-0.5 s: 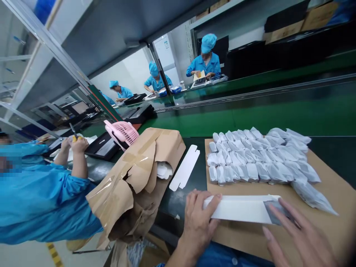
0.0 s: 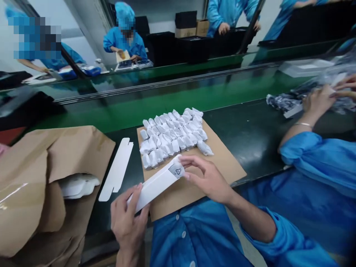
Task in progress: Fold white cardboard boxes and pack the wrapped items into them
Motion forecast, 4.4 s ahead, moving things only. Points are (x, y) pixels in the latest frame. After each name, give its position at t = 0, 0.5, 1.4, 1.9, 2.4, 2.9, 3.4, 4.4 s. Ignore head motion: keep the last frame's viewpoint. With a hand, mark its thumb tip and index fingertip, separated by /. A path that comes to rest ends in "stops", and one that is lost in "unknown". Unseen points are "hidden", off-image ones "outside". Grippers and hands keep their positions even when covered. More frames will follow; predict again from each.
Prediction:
white cardboard box: (156, 185) (157, 186) (164, 188) (181, 171) (239, 146) (235, 147) (235, 147) hidden
white cardboard box: (117, 169) (117, 169) (117, 169) (117, 169) (121, 163) (117, 177) (169, 200) (182, 198)
left hand: (143, 195)/(141, 183) (147, 196)/(146, 181) (154, 200)/(149, 185) (178, 189)/(180, 180) (123, 173)/(109, 164) (122, 183)/(114, 183) (137, 201)/(139, 200) (158, 205)/(161, 200)
right hand: (184, 174)/(177, 162) (182, 173)/(173, 169) (199, 182)/(188, 174) (199, 167)/(205, 147) (224, 125)/(231, 111) (131, 190)/(135, 167) (175, 202)/(161, 186) (184, 206)/(169, 187)

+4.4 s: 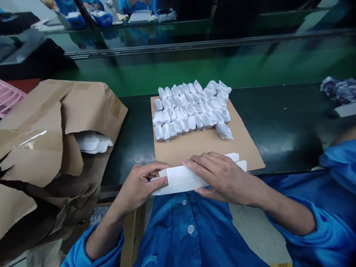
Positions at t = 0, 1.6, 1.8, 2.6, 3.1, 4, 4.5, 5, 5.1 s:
white cardboard box: (195, 175) hidden (177, 176) (176, 186) (182, 182) (175, 171) (174, 157) (169, 163) (168, 161)
small white wrapped item: (224, 131) (224, 131) (224, 131) (224, 131) (224, 131) (224, 131) (228, 138) (198, 150) (195, 147)
right hand: (196, 183)/(183, 162) (188, 151)/(182, 144) (180, 166)/(179, 154) (178, 166)/(175, 159) (189, 174)/(184, 171) (193, 171)/(188, 161) (235, 138)/(229, 131) (197, 153)/(195, 145) (191, 152)/(195, 142)

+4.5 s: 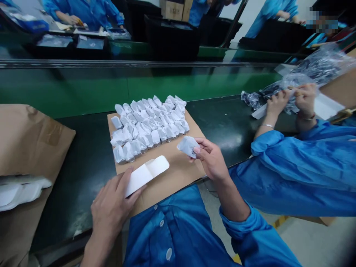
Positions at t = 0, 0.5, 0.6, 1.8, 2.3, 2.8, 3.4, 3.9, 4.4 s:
white cardboard box: (139, 179) (133, 187) (131, 186) (149, 175) hidden hidden hidden hidden hidden
small white wrapped item: (189, 147) (163, 165) (159, 163) hidden hidden hidden hidden hidden hidden
stack of flat white box blanks: (19, 193) (19, 193) (19, 193) (19, 193) (19, 193) (19, 193) outside outside outside
torn brown paper package: (25, 163) (25, 163) (25, 163) (25, 163) (25, 163) outside outside stops
left hand: (141, 184)/(133, 167) (137, 184)/(134, 166) (136, 182)/(131, 165) (154, 178)/(146, 159) (40, 211)/(23, 201) unknown
right hand: (191, 147)/(188, 141) (160, 170)/(158, 161) (155, 170)/(158, 158) (170, 168)/(165, 172) unknown

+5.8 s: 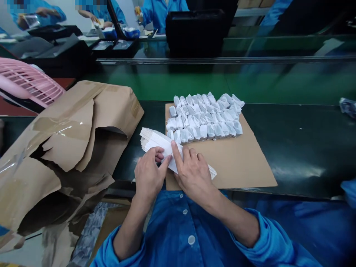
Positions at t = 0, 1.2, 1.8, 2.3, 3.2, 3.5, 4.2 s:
stack of flat white box blanks: (174, 154) (162, 161) (173, 159) (172, 167) (192, 168) (178, 167) (145, 159)
white paper band: hidden hidden (151, 158) (137, 116) (102, 151) (92, 161) (91, 163)
left hand: (168, 156)/(164, 154) (160, 162)/(162, 164) (148, 153)/(149, 158) (112, 130)/(112, 132) unknown
right hand: (179, 164)/(173, 141) (167, 171)/(163, 150) (173, 170)/(171, 143) (182, 177)/(174, 150) (200, 180)/(198, 144) (186, 169)/(178, 147) (154, 171)/(162, 141)

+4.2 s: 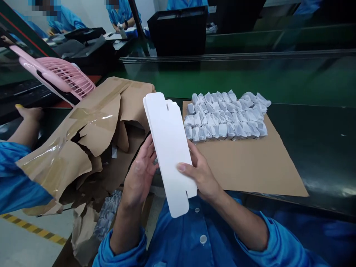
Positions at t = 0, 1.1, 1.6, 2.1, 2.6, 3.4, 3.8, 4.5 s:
stack of flat white box blanks: (169, 152) (173, 162) (173, 153) (178, 154) (174, 156) (167, 153) (170, 155) (164, 154)
left hand: (139, 158)/(154, 135) (159, 168)/(169, 155) (163, 162)/(171, 151) (168, 150)/(171, 143) (163, 153)/(165, 144) (158, 155)/(161, 145) (159, 155)/(163, 147) (149, 157)/(155, 152)
right hand: (177, 164)/(182, 138) (179, 170)/(181, 142) (181, 174)/(183, 143) (186, 160)/(184, 144) (185, 160)/(182, 144) (184, 165)/(182, 145) (184, 165)/(185, 145) (186, 160)/(186, 143)

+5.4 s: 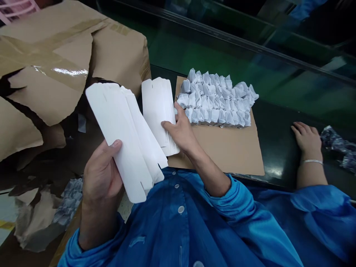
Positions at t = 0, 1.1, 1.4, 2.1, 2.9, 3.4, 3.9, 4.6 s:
stack of flat white box blanks: (127, 139) (135, 142) (138, 138) (124, 144) (122, 142) (124, 146) (141, 153) (136, 165)
smaller stack of flat white box blanks: (160, 115) (155, 124) stops
single flat white box blank: hidden hidden (160, 134) (162, 119) (163, 59) (157, 130) (192, 132) (187, 121)
left hand: (120, 138)/(124, 126) (120, 130)/(136, 122) (122, 131)/(134, 123) (112, 141)/(122, 131) (111, 142)/(122, 130) (111, 140)/(120, 129) (132, 136)/(146, 127) (129, 139)/(146, 137)
right hand: (163, 122)/(174, 102) (153, 162)/(145, 139) (176, 144)/(163, 143) (176, 125)/(175, 116) (196, 139)/(193, 135) (176, 164)/(176, 173) (203, 163)/(202, 167) (206, 164)/(208, 163)

